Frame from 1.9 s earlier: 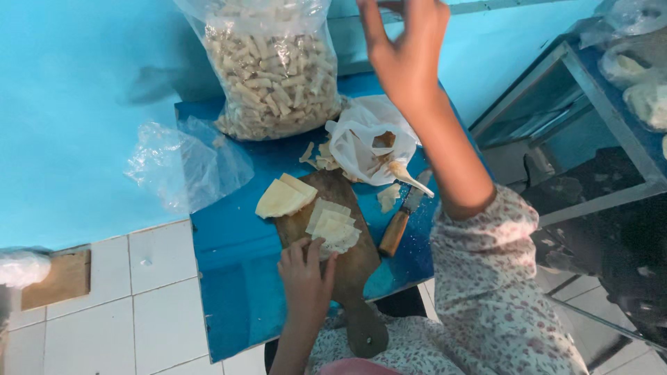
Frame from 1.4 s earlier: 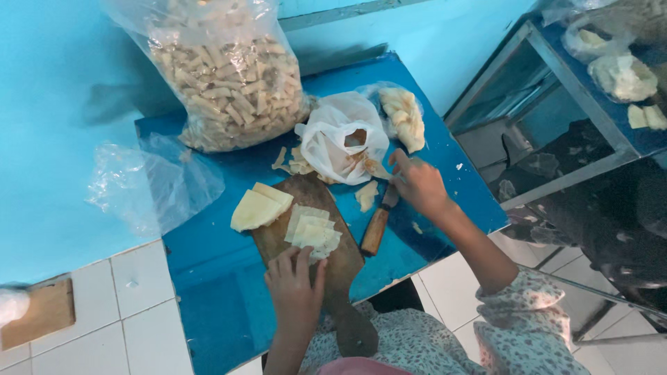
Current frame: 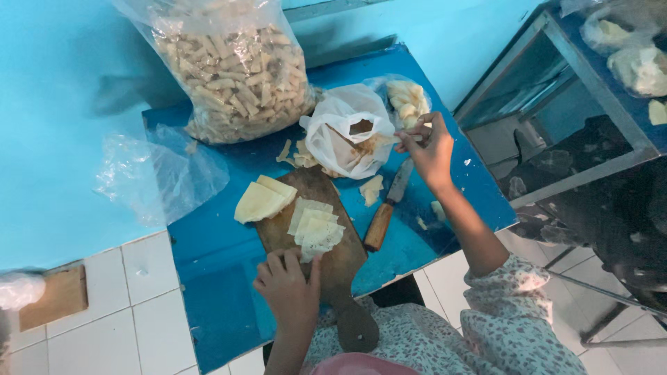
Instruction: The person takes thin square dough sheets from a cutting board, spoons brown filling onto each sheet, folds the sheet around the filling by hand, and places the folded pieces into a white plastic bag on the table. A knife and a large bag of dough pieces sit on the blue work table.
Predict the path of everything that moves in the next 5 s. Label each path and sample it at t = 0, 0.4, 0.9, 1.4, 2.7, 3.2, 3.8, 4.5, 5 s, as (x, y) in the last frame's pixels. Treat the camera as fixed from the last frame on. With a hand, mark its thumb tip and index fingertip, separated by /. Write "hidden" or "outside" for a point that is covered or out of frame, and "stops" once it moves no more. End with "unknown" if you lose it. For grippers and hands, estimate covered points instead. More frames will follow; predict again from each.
small white plastic spoon: (386, 141) (354, 211) (328, 234) (373, 172) (380, 151) stops
left hand: (318, 255)/(298, 256) (313, 258)/(305, 257) (307, 252)/(296, 246) (316, 252)/(309, 243) (326, 261)/(326, 243) (324, 261)/(325, 244) stops
right hand: (404, 134)/(418, 125) (377, 198)/(387, 185) (364, 233)/(365, 229) (387, 180)/(398, 172) (336, 253)/(336, 228) (338, 247)/(329, 226) (333, 246)/(327, 233) (335, 241)/(319, 222) (332, 240)/(319, 221)

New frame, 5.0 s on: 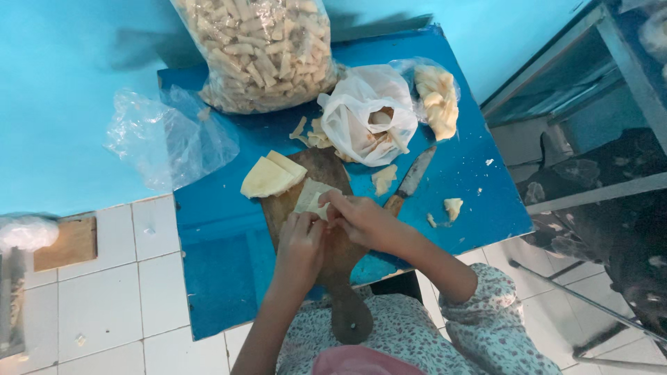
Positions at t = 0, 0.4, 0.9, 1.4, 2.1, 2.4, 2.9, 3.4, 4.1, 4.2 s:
thin square dough sheet: (324, 216) (322, 218) (321, 212) (322, 218) (322, 220) (325, 220) (328, 220) (327, 209) (320, 202) (319, 201)
left hand: (325, 235)/(323, 228) (322, 228)/(321, 220) (319, 222)/(320, 217) (323, 231)/(318, 219) (317, 226)/(317, 221) (320, 224)/(321, 220) (320, 222)/(321, 219) (321, 223)/(322, 214) (317, 215)/(317, 208) (317, 216)/(315, 207)
right hand: (336, 224)/(325, 204) (333, 229)/(329, 218) (333, 224)/(330, 213) (332, 220)/(329, 204) (333, 232)/(326, 221) (337, 230)/(329, 222) (346, 229)/(335, 218) (336, 216)/(326, 196) (332, 214)/(317, 193) (331, 213)/(317, 192)

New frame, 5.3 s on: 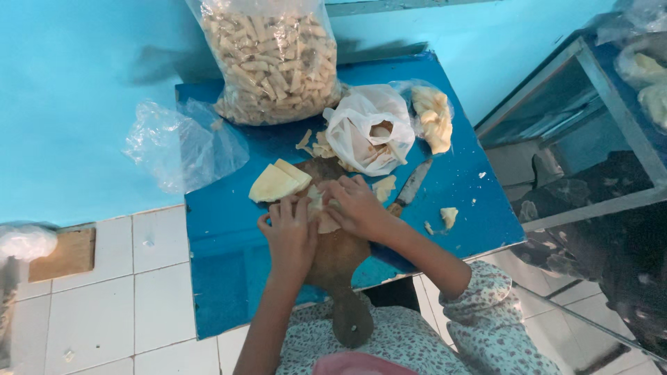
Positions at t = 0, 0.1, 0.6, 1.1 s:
thin square dough sheet: (317, 199) (320, 195) (331, 191) hidden
right hand: (325, 211)/(321, 190) (326, 206)/(326, 182) (338, 190)/(335, 156) outside

